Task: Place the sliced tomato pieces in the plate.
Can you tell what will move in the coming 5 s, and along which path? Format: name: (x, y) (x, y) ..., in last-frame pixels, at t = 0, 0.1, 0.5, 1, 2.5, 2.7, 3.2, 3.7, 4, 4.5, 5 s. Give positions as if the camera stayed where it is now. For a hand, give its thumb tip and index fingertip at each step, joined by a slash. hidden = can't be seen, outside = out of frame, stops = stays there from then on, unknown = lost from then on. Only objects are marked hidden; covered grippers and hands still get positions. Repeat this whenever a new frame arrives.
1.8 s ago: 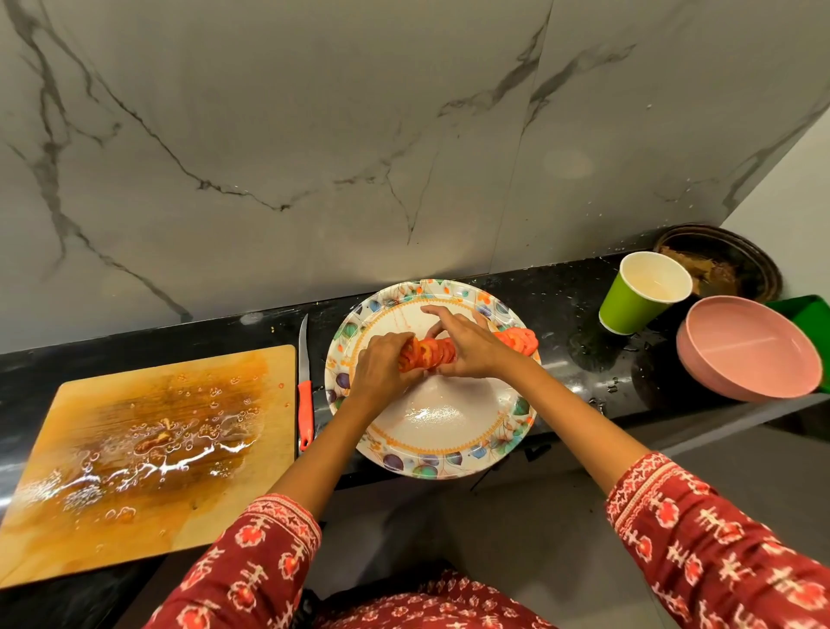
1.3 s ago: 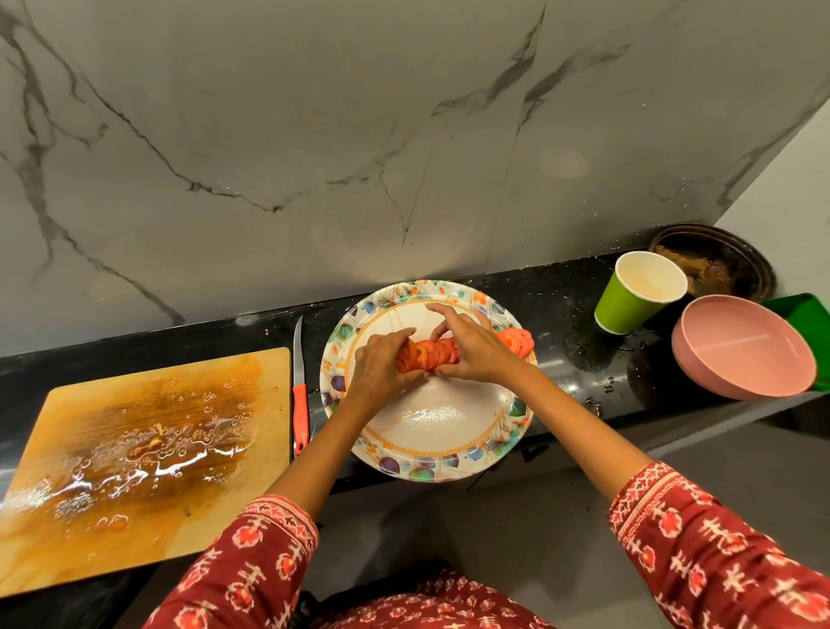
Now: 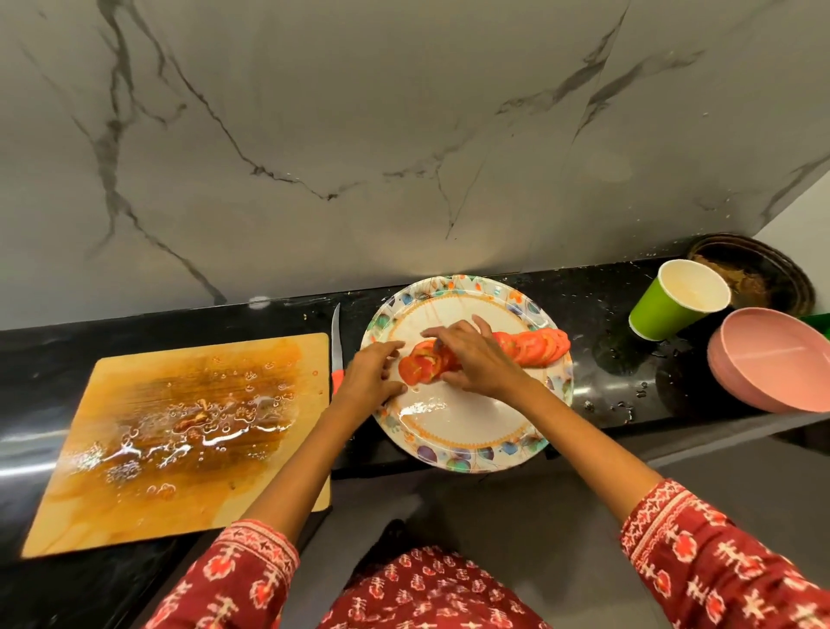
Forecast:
left hand: (405, 387)/(401, 341) (405, 380)/(402, 339) (410, 372)/(404, 336) (409, 361)/(402, 339) (446, 369)/(434, 329) (445, 371)/(428, 328) (448, 367)/(431, 322) (450, 367)/(439, 317) (461, 370)/(448, 315) (445, 375)/(423, 325) (435, 378)/(429, 322)
right hand: (435, 374)/(423, 330) (432, 370)/(421, 328) (438, 351)/(423, 313) (420, 369)/(414, 319) (444, 365)/(437, 301) (446, 363)/(437, 302) (446, 363)/(440, 300) (462, 359)/(460, 295) (463, 359)/(464, 295) (461, 359)/(468, 292) (455, 361)/(461, 296)

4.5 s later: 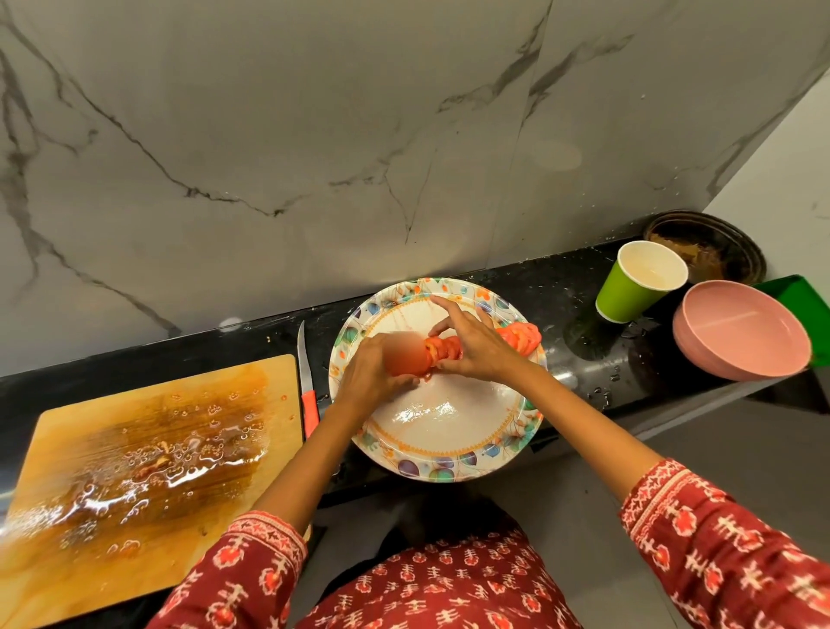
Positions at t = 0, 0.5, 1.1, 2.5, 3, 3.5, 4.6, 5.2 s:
row of tomato slices: (444, 349) (440, 352) (451, 351) (449, 352) (453, 352) (457, 352) (462, 349) (462, 345)
left hand: (419, 382)/(392, 333) (410, 387)/(398, 330) (448, 366)/(437, 330) (449, 364)/(435, 334) (458, 368)/(448, 330) (470, 366)/(459, 327) (479, 363)/(464, 325) (477, 360)/(463, 324)
right hand: (433, 365)/(433, 295) (428, 368)/(426, 300) (451, 362)/(453, 300) (446, 363)/(441, 300) (473, 362)/(474, 293) (473, 366)/(469, 299) (483, 362)/(486, 297) (477, 360)/(478, 296)

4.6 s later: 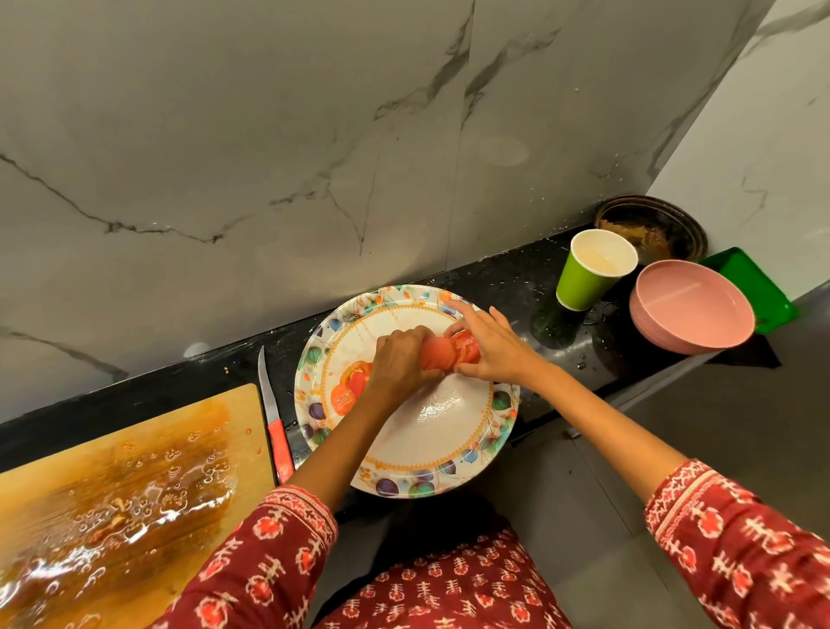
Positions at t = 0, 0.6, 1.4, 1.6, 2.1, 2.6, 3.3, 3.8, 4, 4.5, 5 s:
left hand: (449, 368)/(431, 330) (447, 366)/(430, 330) (456, 372)/(439, 322) (454, 367)/(438, 322) (464, 367)/(444, 328) (458, 360)/(439, 327) (451, 360)/(433, 328) (447, 359)/(431, 327) (449, 358)/(434, 326) (460, 363)/(445, 327) (482, 359)/(469, 322)
right hand: (453, 366)/(448, 301) (446, 365)/(441, 300) (452, 366)/(452, 297) (450, 364)/(450, 296) (453, 363)/(453, 293) (457, 358)/(456, 291) (457, 350)/(450, 296) (462, 331)/(461, 283) (469, 330)/(468, 283) (472, 318)/(473, 274) (480, 353)/(476, 292)

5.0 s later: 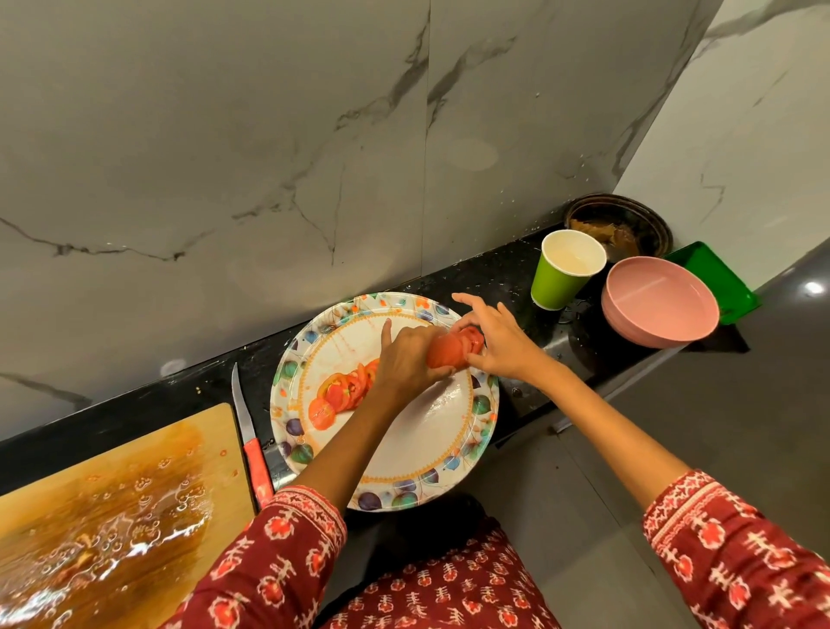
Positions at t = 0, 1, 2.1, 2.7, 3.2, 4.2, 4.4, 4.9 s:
left hand: (460, 364)/(446, 327) (454, 359)/(438, 332) (463, 364)/(444, 320) (468, 360)/(453, 326) (476, 361)/(461, 321) (470, 363)/(452, 325) (469, 362)/(453, 324) (478, 355)/(460, 320)
right hand: (458, 358)/(452, 297) (453, 363)/(450, 295) (459, 354)/(460, 289) (468, 358)/(464, 289) (476, 359)/(469, 292) stops

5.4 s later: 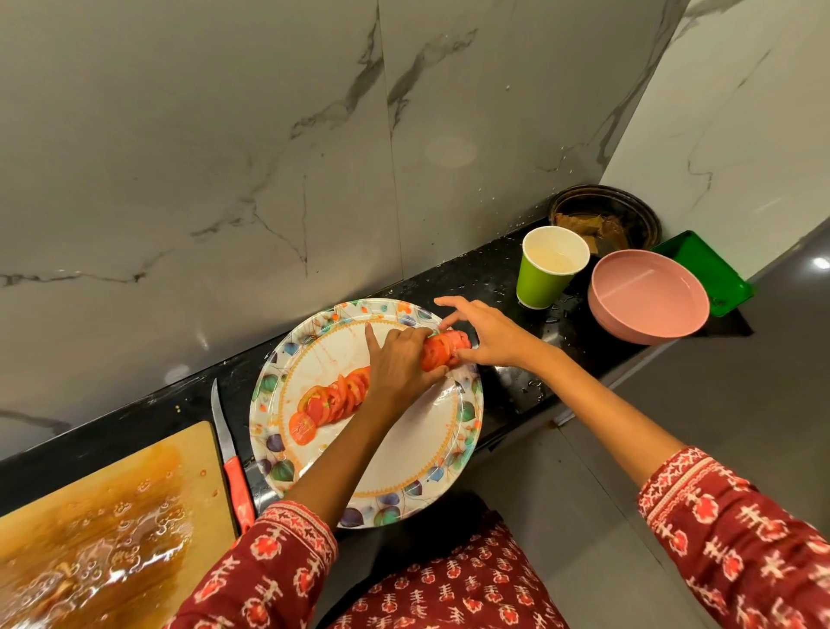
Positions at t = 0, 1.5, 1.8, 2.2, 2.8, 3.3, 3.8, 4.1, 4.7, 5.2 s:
left hand: (451, 363)/(431, 325) (450, 361)/(433, 325) (451, 358)/(434, 324) (457, 362)/(434, 321) (446, 369)/(414, 314) (428, 365)/(410, 334) (418, 373)/(397, 337) (407, 378)/(381, 334) (385, 391)/(354, 340) (361, 415)/(326, 357)
right hand: (450, 356)/(435, 299) (455, 331)/(456, 290) (460, 363)/(444, 303) (462, 359)/(450, 296) (454, 353)/(450, 290) (440, 359)/(421, 306) (425, 365)/(410, 313) (412, 375)/(395, 313) (402, 384)/(381, 321) (385, 390)/(362, 325)

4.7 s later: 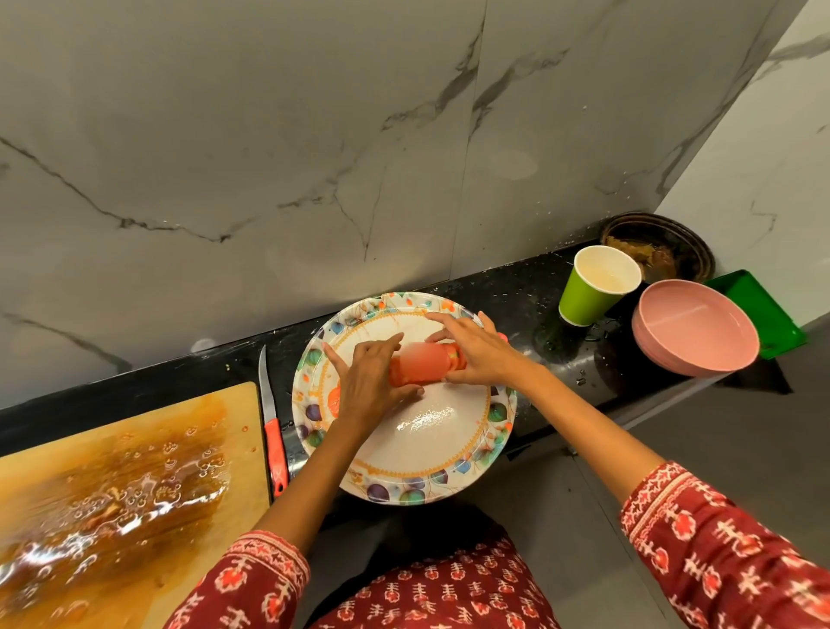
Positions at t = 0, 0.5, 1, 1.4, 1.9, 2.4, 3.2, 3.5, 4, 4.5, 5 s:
row of tomato slices: (418, 364) (409, 370) (406, 371) (402, 372) (400, 374) (410, 373) stops
left hand: (422, 381)/(399, 328) (396, 400)/(370, 340) (369, 402)/(345, 350) (345, 412)/(325, 359) (336, 394)/(341, 387) (330, 376)/(333, 375) (352, 394)/(346, 362) (363, 400)/(343, 355) (371, 401)/(345, 352) (372, 397)/(346, 351) (368, 405)/(343, 353)
right hand: (439, 377)/(427, 314) (422, 379)/(409, 315) (402, 387)/(390, 320) (368, 389)/(353, 329) (360, 391)/(346, 331) (345, 365)/(340, 356) (369, 394)/(354, 355) (371, 394)/(354, 343) (379, 392)/(368, 333) (388, 383)/(382, 326) (400, 369)/(397, 325)

